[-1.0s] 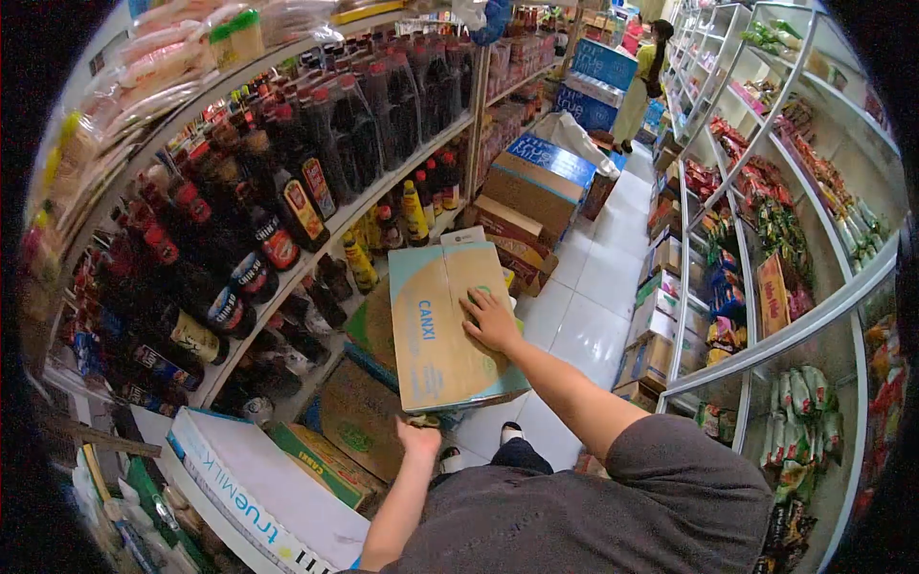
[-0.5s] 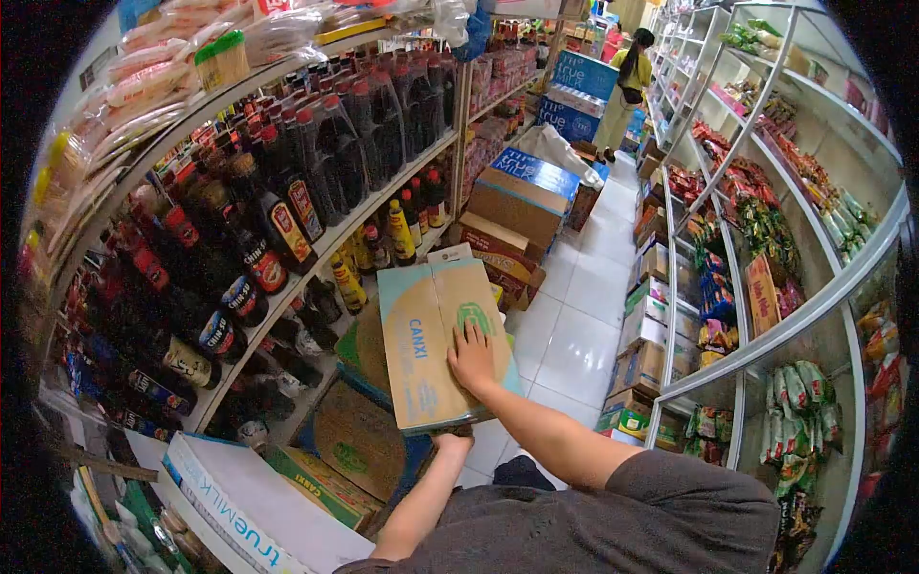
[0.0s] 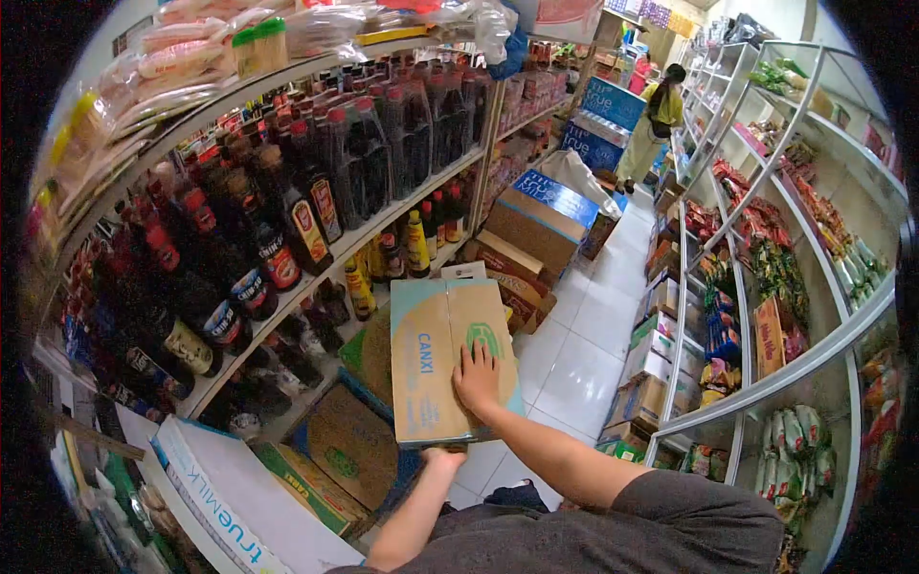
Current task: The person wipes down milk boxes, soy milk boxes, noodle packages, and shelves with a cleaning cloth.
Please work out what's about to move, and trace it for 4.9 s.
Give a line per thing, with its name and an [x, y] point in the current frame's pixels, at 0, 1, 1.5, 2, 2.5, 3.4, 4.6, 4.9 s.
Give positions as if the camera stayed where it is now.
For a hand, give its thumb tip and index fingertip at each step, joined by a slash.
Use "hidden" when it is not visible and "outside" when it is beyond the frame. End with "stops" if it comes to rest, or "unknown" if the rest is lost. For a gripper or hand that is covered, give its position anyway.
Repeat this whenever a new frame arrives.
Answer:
olive-green cleaning cloth: [449, 448] [461, 421] [473, 367] [452, 271] [484, 297] hidden [432, 274] [466, 319]
left hand: [425, 421]/[440, 405] [413, 392]/[413, 376] [426, 337]/[414, 314] stops
right hand: [458, 367]/[466, 345] [471, 430]/[464, 411] [465, 388]/[466, 360] [436, 286]/[444, 267] [481, 310]/[485, 293] [391, 275]/[409, 283] [428, 280]/[434, 277] [462, 339]/[460, 323]

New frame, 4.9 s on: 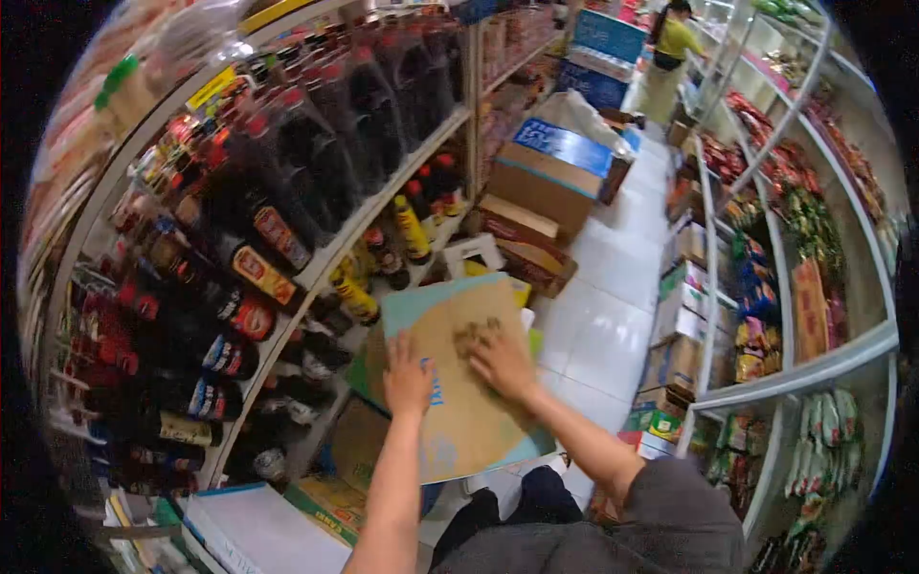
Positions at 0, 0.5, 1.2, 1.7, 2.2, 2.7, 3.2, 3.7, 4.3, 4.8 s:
olive-green cleaning cloth: [474, 339] [467, 301] [478, 283] [464, 447] [444, 431] [435, 300] [466, 420] [386, 310] [409, 475] [539, 461]
left hand: [426, 362]/[410, 336] [421, 358]/[411, 336] [422, 355]/[406, 333] [422, 354]/[405, 331] [417, 397]/[405, 380] [452, 303]/[426, 283] [489, 432]/[466, 404] [385, 308]/[381, 301] [396, 468]/[411, 451] [518, 442]/[540, 429]
right hand: [472, 364]/[468, 344] [453, 323]/[458, 302] [464, 304]/[472, 279] [455, 471]/[453, 445] [481, 353]/[487, 332] [474, 354]/[481, 329] [475, 356]/[484, 329] [472, 356]/[482, 329] [474, 362]/[485, 334] [473, 375]/[484, 346]

